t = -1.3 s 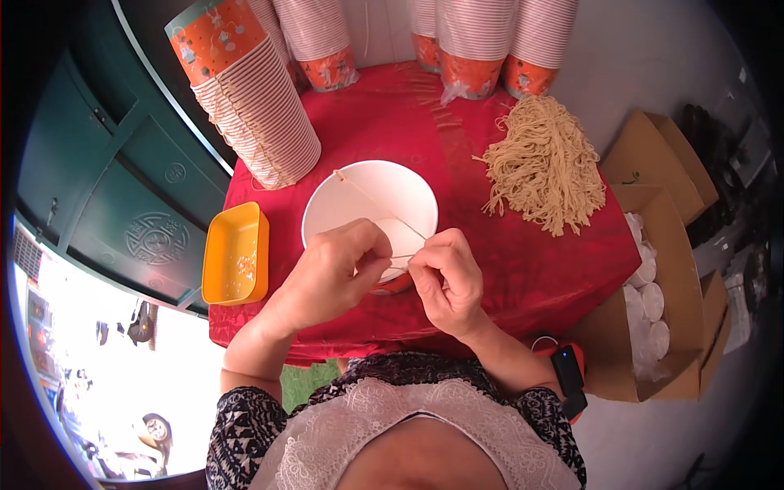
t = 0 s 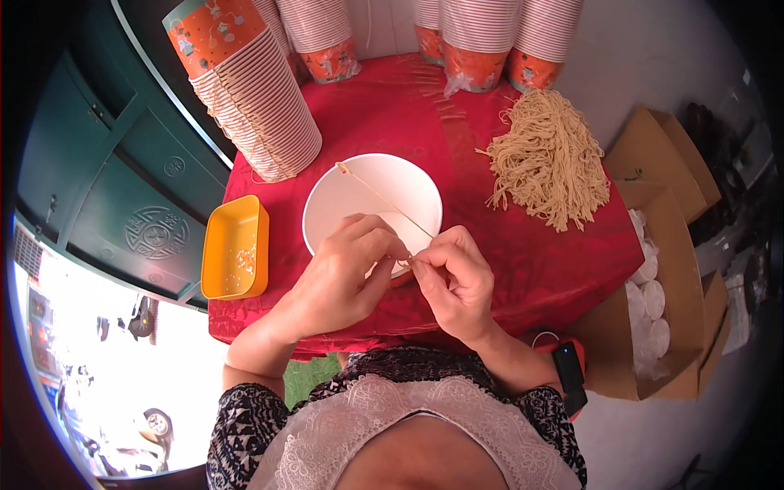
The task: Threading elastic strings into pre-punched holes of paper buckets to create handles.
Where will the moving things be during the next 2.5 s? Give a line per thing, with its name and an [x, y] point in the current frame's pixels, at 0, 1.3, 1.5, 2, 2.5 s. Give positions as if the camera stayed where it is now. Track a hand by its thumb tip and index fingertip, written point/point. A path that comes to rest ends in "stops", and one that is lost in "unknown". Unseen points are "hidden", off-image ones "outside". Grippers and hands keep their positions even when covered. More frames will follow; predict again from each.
orange Halloween paper bucket: [372, 217] [383, 215] [383, 213] [365, 179] [196, 184]
beige elastic string: [397, 209] [418, 189] [414, 195] hidden hidden
left hand: [393, 266]/[397, 255] [385, 278]/[389, 284] [384, 275]/[387, 274] [320, 273]/[300, 251] [160, 261]/[152, 261]
right hand: [416, 263]/[418, 265] [442, 239]/[453, 240] [428, 259]/[437, 238] [442, 235]/[446, 232] [407, 249]/[411, 206]

